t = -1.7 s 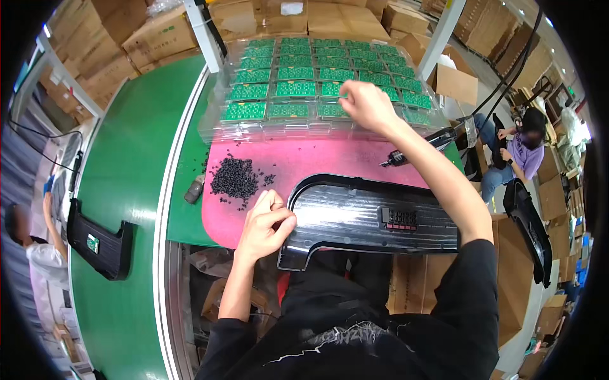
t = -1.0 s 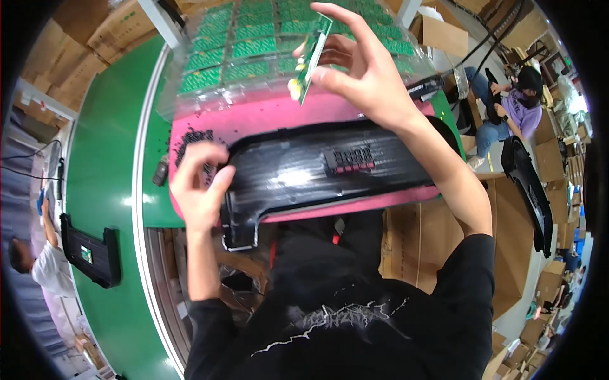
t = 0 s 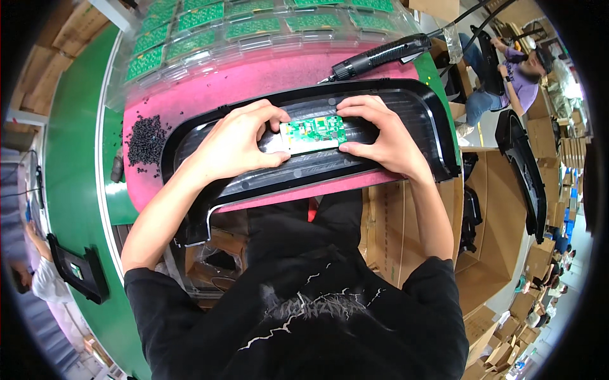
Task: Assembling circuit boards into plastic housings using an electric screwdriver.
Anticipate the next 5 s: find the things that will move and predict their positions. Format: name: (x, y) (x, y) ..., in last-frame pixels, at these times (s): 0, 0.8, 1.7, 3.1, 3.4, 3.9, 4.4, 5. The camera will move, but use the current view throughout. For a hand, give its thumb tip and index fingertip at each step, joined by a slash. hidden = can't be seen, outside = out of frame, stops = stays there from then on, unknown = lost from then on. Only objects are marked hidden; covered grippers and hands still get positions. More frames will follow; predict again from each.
black electric screwdriver: (379, 58) (379, 58) (364, 23) (395, 145) (406, 170) (366, 208) (394, 194) (405, 90)
left hand: (280, 156)/(285, 122) (283, 156)/(286, 118) (282, 156)/(286, 114) (284, 176)/(275, 164) (264, 130)/(267, 129) (282, 162)/(278, 149) (284, 157)/(280, 146) (283, 154)/(285, 146)
right hand: (347, 145)/(342, 114) (348, 146)/(342, 112) (350, 11)/(358, 3) (525, 154)/(428, 96) (540, 240)/(476, 136) (505, 318)/(474, 199) (503, 282)/(438, 158) (402, 71)/(372, 63)

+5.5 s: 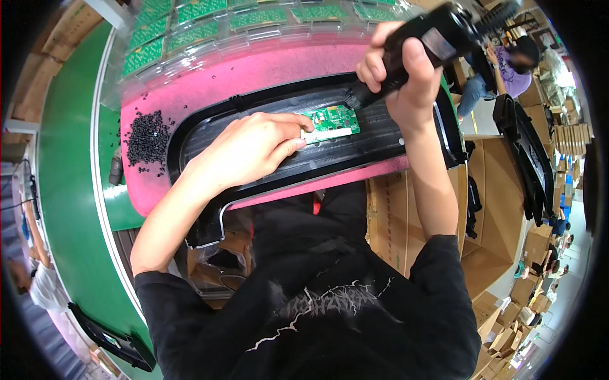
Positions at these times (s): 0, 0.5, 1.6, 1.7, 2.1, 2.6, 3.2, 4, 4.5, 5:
green circuit board: (330, 124) (304, 127) stops
black electric screwdriver: (411, 55) (438, 126) (377, 61) (371, 58) (337, 38) (412, 103) (407, 115) (406, 121) (412, 122) (392, 103)
left hand: (302, 142)/(296, 138) (305, 136)/(312, 128) (280, 90)/(267, 97) (280, 93)/(269, 98) (284, 112)/(281, 106) (298, 129)/(296, 118) (302, 131)/(299, 124) (299, 136)/(298, 123) (301, 142)/(296, 130) (297, 119)/(296, 106)
right hand: (411, 40)/(375, 36) (549, 191)/(481, 96) (407, 44)/(347, 42) (393, 39)/(340, 41) (307, 40)/(292, 43) (526, 149)/(425, 62) (503, 158)/(411, 87) (499, 185)/(412, 97) (506, 183)/(417, 98) (427, 114)/(361, 88)

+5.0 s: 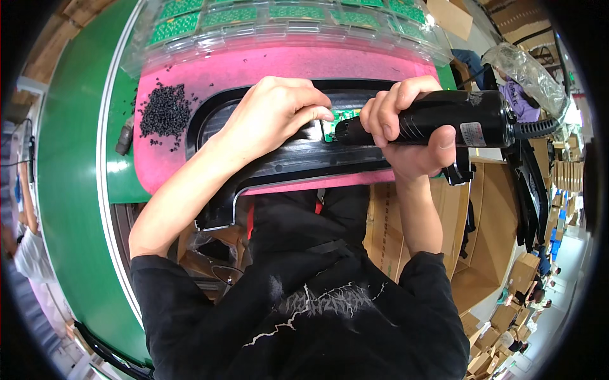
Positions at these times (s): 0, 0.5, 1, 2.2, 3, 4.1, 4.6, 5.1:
black plastic housing: (319, 142) (319, 142) (319, 142) (319, 142) (341, 139) hidden (54, 255) (76, 299)
green circuit board: (343, 123) (343, 123) (343, 123) (346, 128) (74, 297) stops
black electric screwdriver: (428, 119) (406, 99) (449, 131) (455, 105) (440, 89) (417, 64) stops
black plastic housing: hidden hidden hidden (535, 176) (535, 176) (532, 173) (532, 171) (555, 179)
left hand: (326, 117)/(326, 104) (325, 103)/(311, 105) (327, 132)/(321, 121) (318, 131)/(321, 114) (226, 79)/(229, 81) (67, 284)/(61, 263) (66, 247)/(70, 228) (278, 168)/(256, 107)
right hand: (459, 134)/(400, 99) (353, 119)/(359, 106) (519, 186)/(452, 99) (456, 95)/(430, 81) (467, 63)/(450, 65) (530, 169)/(528, 195) (523, 168)/(520, 168) (523, 204)/(533, 183)

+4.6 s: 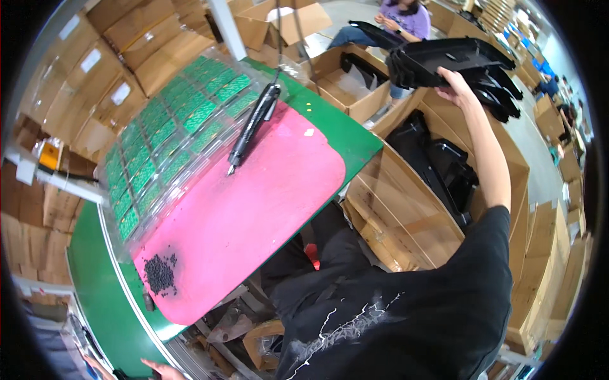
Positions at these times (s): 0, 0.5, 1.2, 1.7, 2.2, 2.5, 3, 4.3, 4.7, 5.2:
black plastic housing: (133, 376) outside stops
black electric screwdriver: (253, 125) (253, 125) (253, 125) (253, 125) (253, 125) (253, 125) (253, 125) (262, 120) (236, 122) (239, 145)
black plastic housing: (452, 59) (443, 47) (261, 221) (267, 218) (260, 218) stops
green circuit board: hidden hidden (187, 123) (202, 114) (151, 196) (210, 181) (238, 196) (241, 205) (237, 209) (215, 216)
left hand: (145, 377)/(143, 364) (196, 275)/(186, 246) (212, 319)/(186, 302) (201, 292)/(201, 289) (187, 255)/(159, 236) (217, 217)/(197, 188) (240, 224)/(225, 203) (247, 226)/(232, 202) (241, 224)/(229, 205) (227, 216)/(219, 201)
right hand: (437, 70)/(436, 74) (400, 130)/(403, 95) (302, 207)/(320, 219) (218, 103)/(194, 101) (181, 194)/(148, 153) (229, 187)/(212, 134) (268, 187)/(249, 164) (278, 96)/(270, 78) (226, 100)/(231, 86) (251, 79)/(216, 110)

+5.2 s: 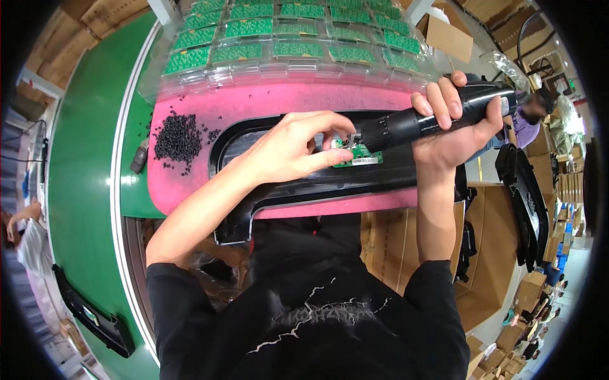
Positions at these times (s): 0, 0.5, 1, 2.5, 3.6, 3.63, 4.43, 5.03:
black electric screwdriver: (433, 116) (439, 139) (460, 168) (442, 111) (448, 162) (446, 162) (430, 126) (429, 123)
left hand: (347, 154)/(344, 130) (337, 170)/(332, 159) (340, 157)/(341, 150) (332, 163)/(332, 157) (339, 158)/(341, 151) (339, 158)/(341, 152) (332, 144)/(334, 137) (326, 134)/(332, 126)
right hand: (500, 98)/(462, 79) (505, 139)/(453, 116) (533, 217)/(499, 154) (447, 95)/(424, 88) (517, 211)/(470, 143) (516, 211)/(466, 143) (485, 132)/(419, 99) (468, 133)/(410, 100)

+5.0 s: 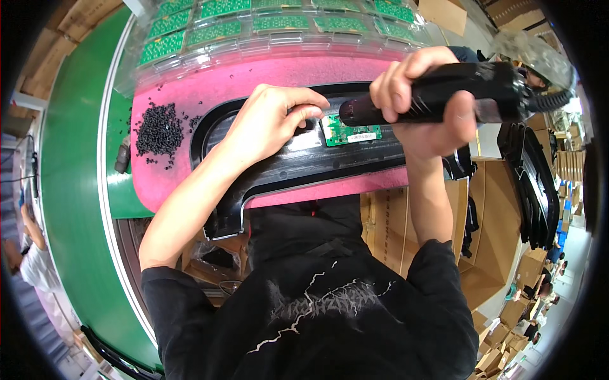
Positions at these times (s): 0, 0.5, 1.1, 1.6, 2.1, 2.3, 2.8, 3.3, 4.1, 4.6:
black electric screwdriver: (433, 95) (391, 55) (445, 105) (437, 110) (450, 125) (447, 122) (446, 115) (409, 108) (465, 147) (476, 114)
green circuit board: (351, 130) (351, 130) (351, 130) (351, 130) (351, 130) (351, 130) (351, 130) (351, 130) (351, 130) (366, 128)
left hand: (317, 110)/(324, 101) (316, 101)/(308, 107) (330, 133)/(324, 124) (334, 138)/(324, 116) (330, 142)/(325, 128) (336, 144)/(328, 121) (322, 111)/(320, 109) (313, 104)/(305, 107) (330, 139)/(332, 131) (321, 122)/(331, 112)
right hand: (484, 107)/(413, 66) (376, 49)/(348, 50) (525, 107)/(458, 65) (499, 104)/(430, 72) (525, 136)/(462, 87) (520, 129)/(455, 84) (470, 106)/(427, 83) (381, 125)/(368, 99) (539, 205)/(483, 118) (490, 115)/(448, 85)

